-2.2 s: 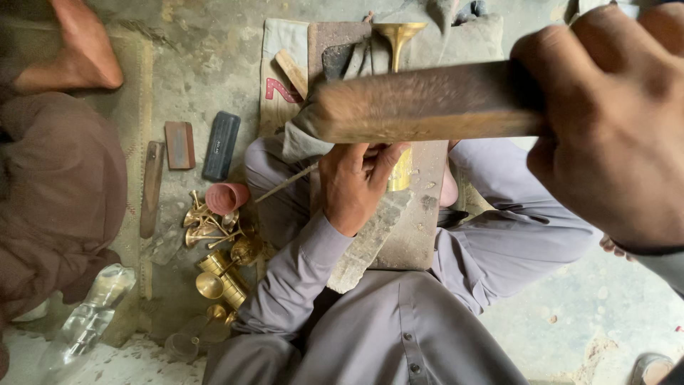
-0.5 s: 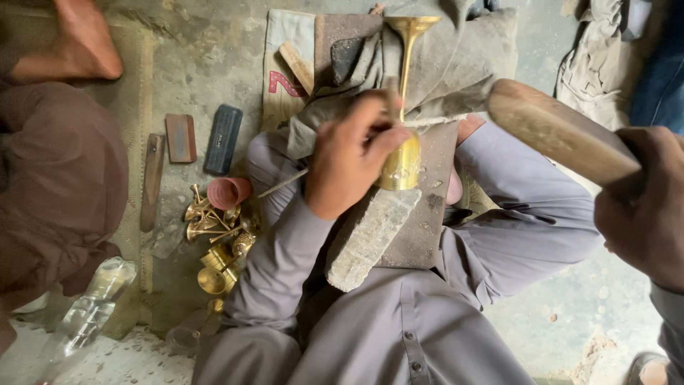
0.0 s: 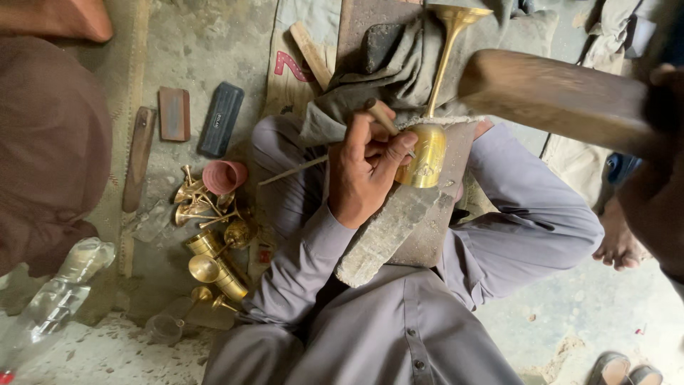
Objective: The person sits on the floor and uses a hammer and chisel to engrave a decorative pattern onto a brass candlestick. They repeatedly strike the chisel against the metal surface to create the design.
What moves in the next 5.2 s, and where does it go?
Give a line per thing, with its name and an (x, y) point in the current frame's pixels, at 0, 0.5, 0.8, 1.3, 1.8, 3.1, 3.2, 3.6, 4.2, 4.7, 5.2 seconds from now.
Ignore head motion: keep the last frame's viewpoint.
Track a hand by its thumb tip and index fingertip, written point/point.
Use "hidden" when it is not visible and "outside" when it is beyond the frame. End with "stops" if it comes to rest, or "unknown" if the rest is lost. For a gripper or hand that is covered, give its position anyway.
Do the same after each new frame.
wooden mallet stick: (609, 112) (451, 73) (552, 77) outside (664, 173) (491, 95) (465, 89) (562, 94) (652, 151) (632, 156) (681, 153)
small metal chisel: (389, 126) (382, 141) (398, 145) (460, 151) (448, 132) (389, 144) (391, 148) (410, 136) (449, 147) (432, 117) (474, 123)
left hand: (412, 135)/(393, 123) (400, 146)/(383, 141) (425, 159)/(414, 136) (451, 159)/(469, 140) (453, 151)/(462, 112) (408, 153)/(391, 151) (407, 150)/(391, 151) (421, 157)/(409, 140) (437, 160)/(461, 136) (438, 139)/(437, 111) (471, 152)/(480, 106)
right hand: (622, 147)/(627, 98) (487, 46)/(475, 16) (593, 76)/(568, 42) (645, 182)/(646, 159) (651, 210)/(649, 176) (519, 80)/(504, 56) (501, 77)/(488, 46) (579, 111)/(564, 93) (589, 164)/(602, 146) (613, 187)/(634, 169) (613, 176)/(628, 163)

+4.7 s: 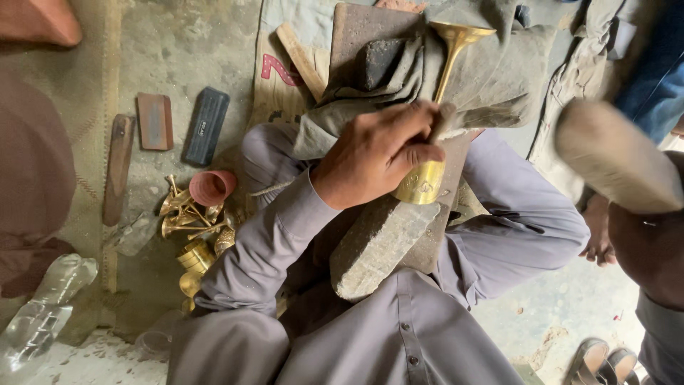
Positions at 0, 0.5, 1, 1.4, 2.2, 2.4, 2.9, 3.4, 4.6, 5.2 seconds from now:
wooden mallet stick: (631, 169) (683, 168) (679, 159) outside (675, 171) (629, 182) (666, 156) (635, 210) (459, 260) (459, 260)
small metal chisel: (436, 130) (479, 138) (497, 156) (494, 161) (485, 164) (484, 163) (472, 158) (405, 170) (377, 246) (373, 242)
long-stemmed brass goblet candlestick: (427, 150) (427, 150) (427, 150) (427, 150) (427, 150) (427, 150) (427, 150) (427, 150) (479, 183) (479, 179)
left hand: (442, 153)/(441, 124) (476, 167)/(486, 120) (482, 161)/(510, 142) (473, 168)/(522, 137) (476, 178)/(499, 150) (478, 180)/(501, 151) (475, 177)/(478, 146) (426, 175)/(411, 166) (403, 269)/(378, 248) (405, 269)/(374, 244)
right hand: (612, 199)/(633, 182) (611, 188)/(626, 175) (603, 191)/(615, 188) (600, 202)/(600, 209) (619, 193)/(648, 176) (626, 194)/(648, 176) (637, 176)/(658, 145) (611, 221)/(641, 210) (429, 188)/(464, 161) (436, 192)/(475, 162)

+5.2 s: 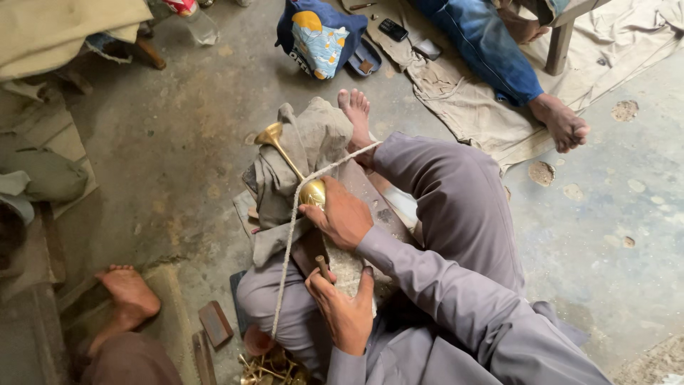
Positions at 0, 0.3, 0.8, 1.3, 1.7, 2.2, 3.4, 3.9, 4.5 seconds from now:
wooden mallet stick: (427, 234) (427, 234) (427, 234) (427, 234) hidden hidden (536, 194) (539, 172) (469, 138)
small metal chisel: (325, 272) (324, 272) (326, 275) (324, 275) (326, 282) (307, 300) (298, 293) (260, 297) (253, 278)
long-stemmed brass goblet candlestick: (305, 182) (307, 180) (306, 183) (306, 187) (306, 193) (310, 197) stops
left hand: (371, 271)/(331, 273) (369, 274)/(332, 277) (372, 273)/(334, 278) (368, 276)/(332, 280) (368, 281)/(332, 286) (311, 296)/(313, 298) (303, 283)/(310, 283) (262, 282)/(264, 277) (272, 270)/(259, 270)
right hand: (302, 208)/(321, 177) (306, 210)/(323, 181) (305, 209)/(324, 188) (304, 213)/(322, 184) (300, 219)/(318, 184) (420, 225)/(432, 217) (521, 220)/(531, 190) (523, 201)/(530, 175) (454, 172)/(466, 134)

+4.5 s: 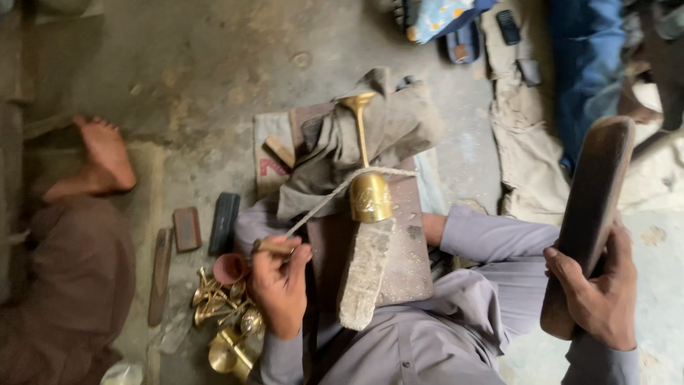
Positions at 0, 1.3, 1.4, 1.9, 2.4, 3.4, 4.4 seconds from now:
wooden mallet stick: (588, 225) (498, 77) (458, 112) (459, 118) (465, 87) (455, 111) (439, 97)
small metal chisel: (278, 248) (374, 161) (374, 162) (375, 160) (379, 162) (378, 160) (373, 157)
left hand: (303, 249)/(288, 240) (385, 174)/(376, 148) (386, 174)/(375, 154) (387, 174)/(378, 150) (392, 173)/(381, 152) (390, 172)/(379, 159) (385, 170)/(378, 152)
right hand: (554, 253)/(588, 219) (463, 143)/(470, 120) (469, 132)/(460, 109) (470, 132)/(470, 116) (453, 143)/(449, 124) (471, 128)/(458, 107) (452, 123)/(445, 95)

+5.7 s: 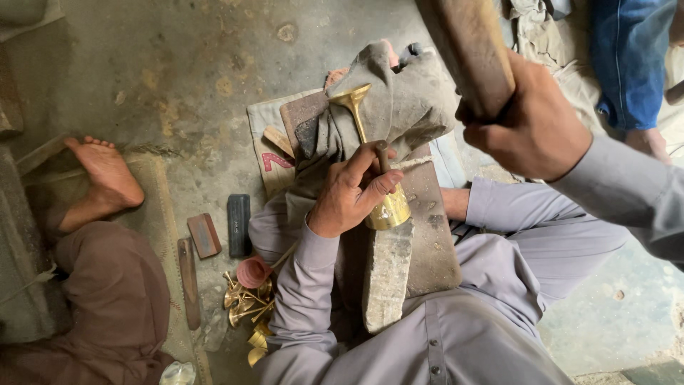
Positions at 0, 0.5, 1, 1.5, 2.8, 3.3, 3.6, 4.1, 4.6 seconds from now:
wooden mallet stick: (476, 59) (480, 101) (476, 96) (456, 82) (476, 98) (468, 95) (503, 156) (566, 259) (553, 249)
small metal chisel: (385, 166) (383, 165) (380, 166) (378, 165) (374, 168) (373, 168) (350, 173) (278, 249) (300, 253)
left hand: (398, 177)/(390, 159) (394, 177)/(387, 151) (394, 178)/(388, 156) (390, 176)/(387, 157) (387, 175)/(387, 153) (382, 173)/(384, 152) (357, 178)/(360, 168) (285, 244)/(277, 236) (309, 251)/(301, 241)
right hand: (464, 126)/(470, 91) (496, 116)/(477, 86) (493, 104)/(474, 78) (485, 107)/(470, 77) (456, 90)/(467, 77) (456, 84)/(460, 79) (517, 155)/(510, 134) (537, 259)/(553, 252) (523, 256)/(536, 242)

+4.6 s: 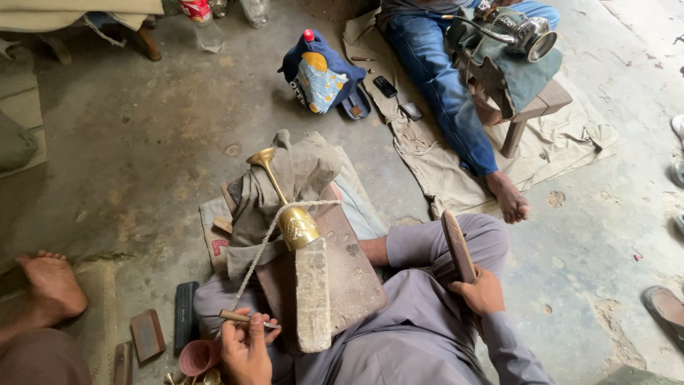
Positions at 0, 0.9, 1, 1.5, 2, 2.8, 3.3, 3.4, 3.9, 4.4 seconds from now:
wooden mallet stick: (464, 267) (419, 323) (419, 323) (419, 323) (430, 323) (278, 144) (113, 158) (136, 147) (122, 149) (130, 152)
small metal chisel: (248, 320) (247, 312) (246, 314) (245, 299) (236, 241) (264, 202) (266, 206) (264, 202) (268, 205) (271, 211)
left hand: (256, 315)/(249, 309) (260, 308)/(253, 299) (261, 309)/(253, 300) (260, 295)/(251, 287) (259, 245)/(240, 236) (275, 206)/(270, 193) (275, 210)/(272, 198) (275, 209)/(272, 198) (276, 212)/(276, 199) (277, 217)/(278, 201)
right hand: (452, 285)/(461, 273) (411, 295)/(415, 270) (413, 281)/(416, 259) (432, 223)/(432, 220) (413, 313)/(419, 294) (398, 165)/(380, 135) (303, 140)/(285, 128) (312, 143)/(300, 135) (302, 141)/(290, 136) (301, 142)/(294, 137)

